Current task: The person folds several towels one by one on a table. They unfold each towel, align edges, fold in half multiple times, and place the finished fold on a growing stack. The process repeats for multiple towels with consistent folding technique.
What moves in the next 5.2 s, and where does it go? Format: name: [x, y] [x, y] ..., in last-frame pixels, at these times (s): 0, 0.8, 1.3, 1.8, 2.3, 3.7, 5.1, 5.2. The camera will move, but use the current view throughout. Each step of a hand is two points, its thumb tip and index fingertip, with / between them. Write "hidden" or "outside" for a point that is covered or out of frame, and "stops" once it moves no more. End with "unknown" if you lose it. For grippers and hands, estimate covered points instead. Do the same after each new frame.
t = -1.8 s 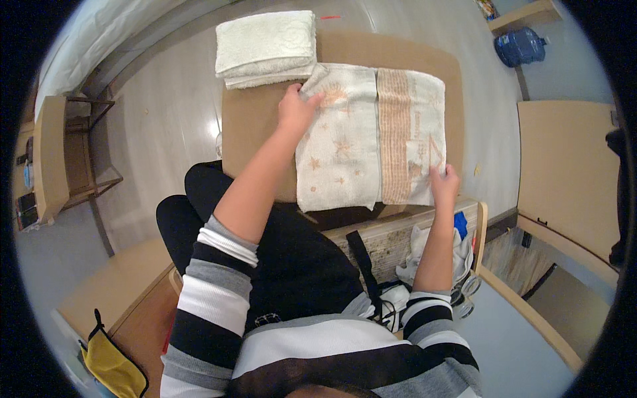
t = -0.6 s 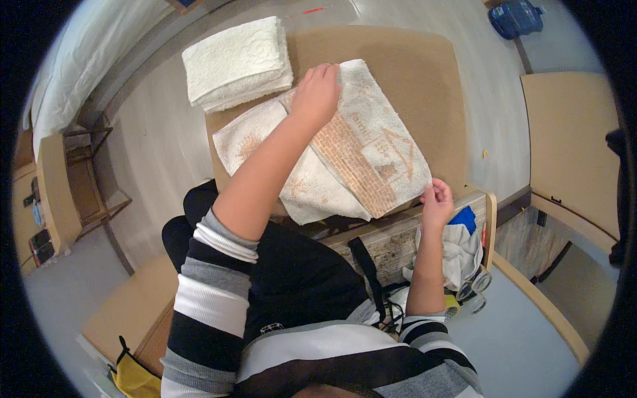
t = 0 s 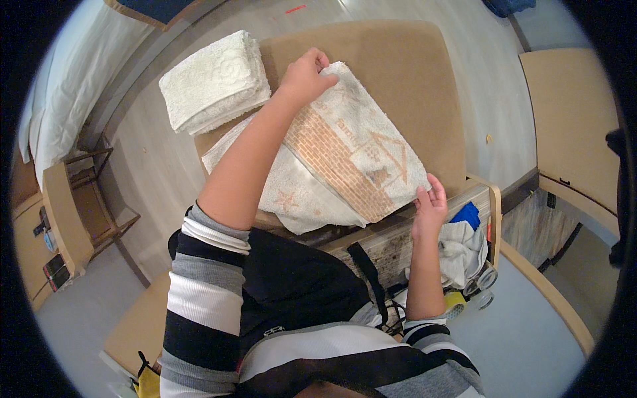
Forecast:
white towel with orange pattern: [326, 154] [331, 147] [329, 146] [328, 144] [328, 146] [339, 133] stops
left hand: [335, 79]/[324, 70] [335, 57]/[333, 39] [302, 67]/[298, 54] [304, 80]/[296, 68] [290, 82]/[294, 73] [250, 149]/[243, 136] [233, 135]/[228, 131] [231, 134]/[227, 129]
right hand: [419, 186]/[428, 175] [428, 182]/[435, 172] [419, 173]/[432, 165] [392, 190]/[403, 183] [375, 203]/[377, 195] [386, 196]/[398, 186] [374, 203]/[390, 193] [372, 196]/[385, 186]

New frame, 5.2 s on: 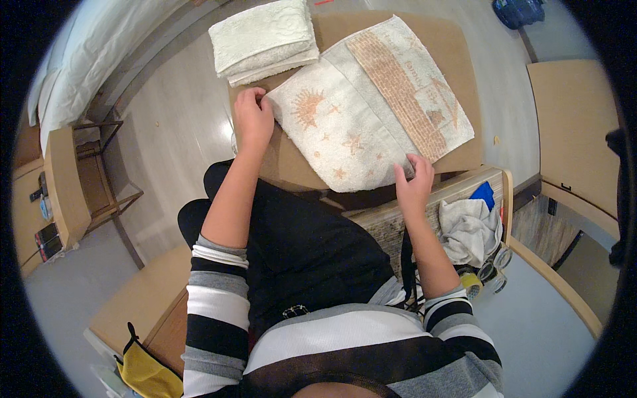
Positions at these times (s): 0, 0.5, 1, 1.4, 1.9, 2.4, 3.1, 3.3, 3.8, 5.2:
white towel with orange pattern: [370, 106] [372, 104] [369, 106] [370, 106] [343, 120] [337, 129] [339, 130] [342, 130] [343, 121] [353, 127]
left hand: [266, 95]/[262, 90] [272, 92]/[262, 84] [339, 142]/[340, 125] [379, 153]/[381, 122] [319, 104]/[326, 103] [295, 123]/[289, 113] [277, 106]/[269, 104] [279, 100]/[267, 92] [274, 139]/[266, 140] [283, 118]/[277, 117]
right hand: [398, 168]/[410, 158] [404, 163]/[410, 155] [454, 125]/[465, 114] [456, 120]/[462, 116] [365, 201]/[357, 190] [361, 209]/[351, 199] [399, 160]/[410, 153] [403, 157]/[410, 153] [422, 99]/[432, 87] [429, 131]/[430, 131]

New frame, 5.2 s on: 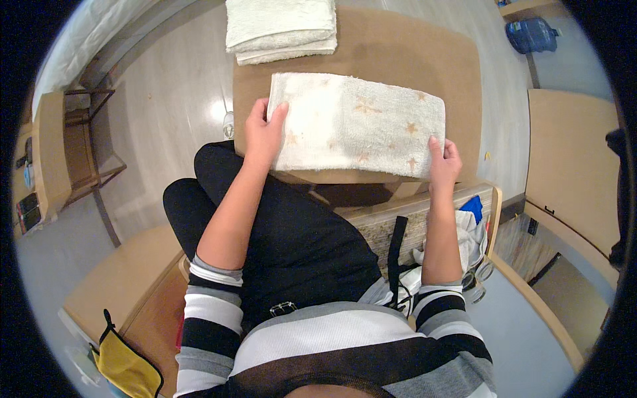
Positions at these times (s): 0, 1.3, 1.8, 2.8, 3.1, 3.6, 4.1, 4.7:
white towel with orange pattern: [356, 124] [349, 131] [350, 129] [379, 124] [379, 128] [383, 132] [357, 128] [348, 131]
left hand: [286, 105]/[280, 103] [378, 152]/[382, 118] [302, 122]/[278, 93] [387, 164]/[381, 134] [360, 167]/[360, 149] [354, 151]/[340, 121] [318, 131]/[303, 104] [366, 121]/[360, 98]
right hand: [430, 139]/[431, 139] [413, 142]/[430, 140] [425, 137]/[438, 130] [391, 136]/[394, 127] [382, 142]/[388, 127] [404, 141]/[426, 128] [379, 149]/[388, 137] [395, 126]/[397, 122]

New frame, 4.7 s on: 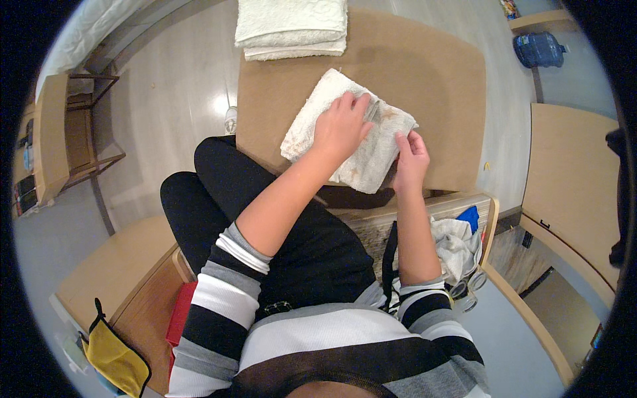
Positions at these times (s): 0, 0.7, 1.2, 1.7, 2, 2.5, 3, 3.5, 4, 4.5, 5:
white towel with orange pattern: [350, 133] [335, 131] [332, 128] [334, 128] [334, 126] [335, 121] [333, 119] stops
left hand: [369, 125]/[365, 102] [361, 104]/[359, 102] [367, 114]/[364, 111] [329, 157]/[324, 148] [329, 166]/[321, 161] [330, 164]/[326, 162] [334, 168]/[330, 166] [333, 171]/[331, 168] [333, 173]/[331, 172] [341, 170]/[331, 164] [319, 153]/[321, 141]
right hand: [398, 131]/[400, 127] [368, 126]/[372, 119] [356, 122]/[360, 112] [360, 149]/[376, 124] [355, 181]/[370, 166] [341, 163]/[341, 155] [342, 157]/[348, 155] [343, 155]/[341, 153] [341, 155]/[345, 152] [375, 142]/[380, 128] [372, 105]/[375, 98]

